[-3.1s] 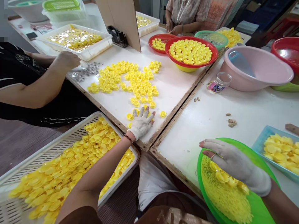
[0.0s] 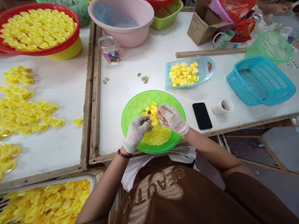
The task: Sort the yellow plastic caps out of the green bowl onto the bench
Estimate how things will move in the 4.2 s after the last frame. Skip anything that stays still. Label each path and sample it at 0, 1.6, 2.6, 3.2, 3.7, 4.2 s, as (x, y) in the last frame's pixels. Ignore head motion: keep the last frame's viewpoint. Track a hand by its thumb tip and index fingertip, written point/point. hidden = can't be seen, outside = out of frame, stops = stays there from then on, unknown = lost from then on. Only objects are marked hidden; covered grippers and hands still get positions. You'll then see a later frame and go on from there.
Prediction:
yellow plastic cap: (154, 121) (52, 151) stops
yellow plastic cap: hidden hidden (152, 119) (154, 122) (154, 124) (156, 125)
left hand: (152, 120)/(151, 120) (45, 145)/(39, 146) (148, 127)/(151, 130) (153, 121)/(150, 121) (153, 123)/(152, 121) (155, 123)/(155, 125)
right hand: (158, 106)/(158, 113) (151, 140)/(152, 134) (154, 116)/(155, 119) (160, 102)/(156, 106) (159, 96)/(154, 100) (162, 102)/(158, 108)

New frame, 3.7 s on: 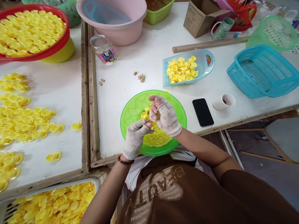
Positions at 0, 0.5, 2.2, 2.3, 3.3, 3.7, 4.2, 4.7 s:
yellow plastic cap: (153, 124) (155, 126) (73, 141) stops
yellow plastic cap: hidden hidden hidden hidden (154, 124) (151, 126) (151, 125) (69, 152)
left hand: (152, 124)/(151, 122) (154, 124)/(154, 126) (149, 115)/(144, 110) (149, 117)/(145, 118) (153, 124)/(149, 124) (149, 125)/(148, 125) (150, 124)/(150, 126) (67, 152)/(70, 151)
right hand: (156, 96)/(151, 100) (159, 102)/(156, 108) (152, 115)/(154, 118) (155, 111)/(156, 115) (163, 96)/(162, 107) (152, 123)/(154, 121) (151, 126)/(152, 122) (157, 128)/(156, 130)

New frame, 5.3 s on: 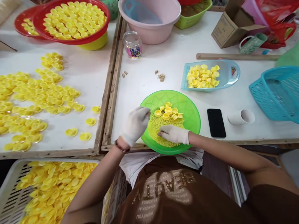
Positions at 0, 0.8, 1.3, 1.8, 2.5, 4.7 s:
yellow plastic cap: hidden (159, 114) (171, 121) (169, 122) (166, 122) (68, 118)
left hand: (149, 112)/(151, 114) (160, 116)/(159, 115) (176, 124)/(169, 120) (170, 122)/(168, 117) (168, 121)/(165, 118) (65, 110)/(63, 114)
right hand: (159, 134)/(163, 137) (178, 97)/(177, 106) (188, 97)/(180, 104) (190, 96)/(186, 106) (177, 113)/(178, 120) (160, 137)/(158, 133)

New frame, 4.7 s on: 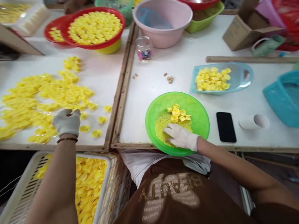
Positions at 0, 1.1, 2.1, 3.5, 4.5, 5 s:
yellow plastic cap: hidden (174, 118) (176, 122) hidden (74, 129) (74, 129)
left hand: (84, 107)/(82, 110) (177, 115)/(173, 116) (178, 117)/(175, 120) (100, 108)/(99, 106) (182, 119)/(177, 120) (182, 120)/(177, 121)
right hand: (168, 138)/(166, 134) (196, 97)/(192, 106) (190, 109)/(186, 117) (171, 129)/(171, 126) (202, 94)/(192, 106) (200, 94)/(193, 106)

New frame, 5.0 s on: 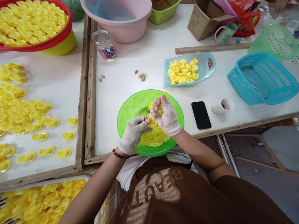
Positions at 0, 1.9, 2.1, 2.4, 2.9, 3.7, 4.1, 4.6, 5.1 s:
yellow plastic cap: (152, 123) (145, 123) (146, 123) (145, 123) (56, 132) (34, 142) (23, 147) stops
handful of small yellow pellets: (159, 111) hidden hidden hidden hidden hidden hidden (166, 112) (158, 114)
left hand: (152, 122)/(149, 123) (142, 122)/(142, 125) (142, 122)/(143, 126) (143, 121)/(141, 123) (47, 133)/(54, 134) unknown
right hand: (163, 93)/(159, 105) (152, 123)/(152, 120) (147, 125)/(148, 121) (153, 121)/(151, 120) (148, 133)/(149, 135) (143, 137)/(141, 134) (147, 134)/(151, 136) (161, 100)/(163, 107) (160, 94)/(156, 104)

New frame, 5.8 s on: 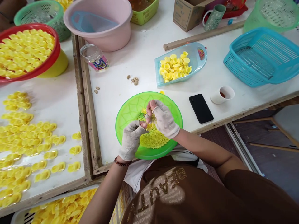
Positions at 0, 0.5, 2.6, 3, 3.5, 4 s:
yellow plastic cap: (149, 126) (146, 123) (48, 182) stops
yellow plastic cap: hidden hidden hidden (144, 118) (150, 124) (152, 123)
handful of small yellow pellets: hidden hidden (159, 131) (161, 112) (160, 110) (159, 106)
right hand: (151, 98)/(151, 107) (151, 112)/(155, 117) (147, 126)/(149, 129) (154, 100)/(156, 107) (148, 93)/(147, 102) (157, 87)/(154, 98)

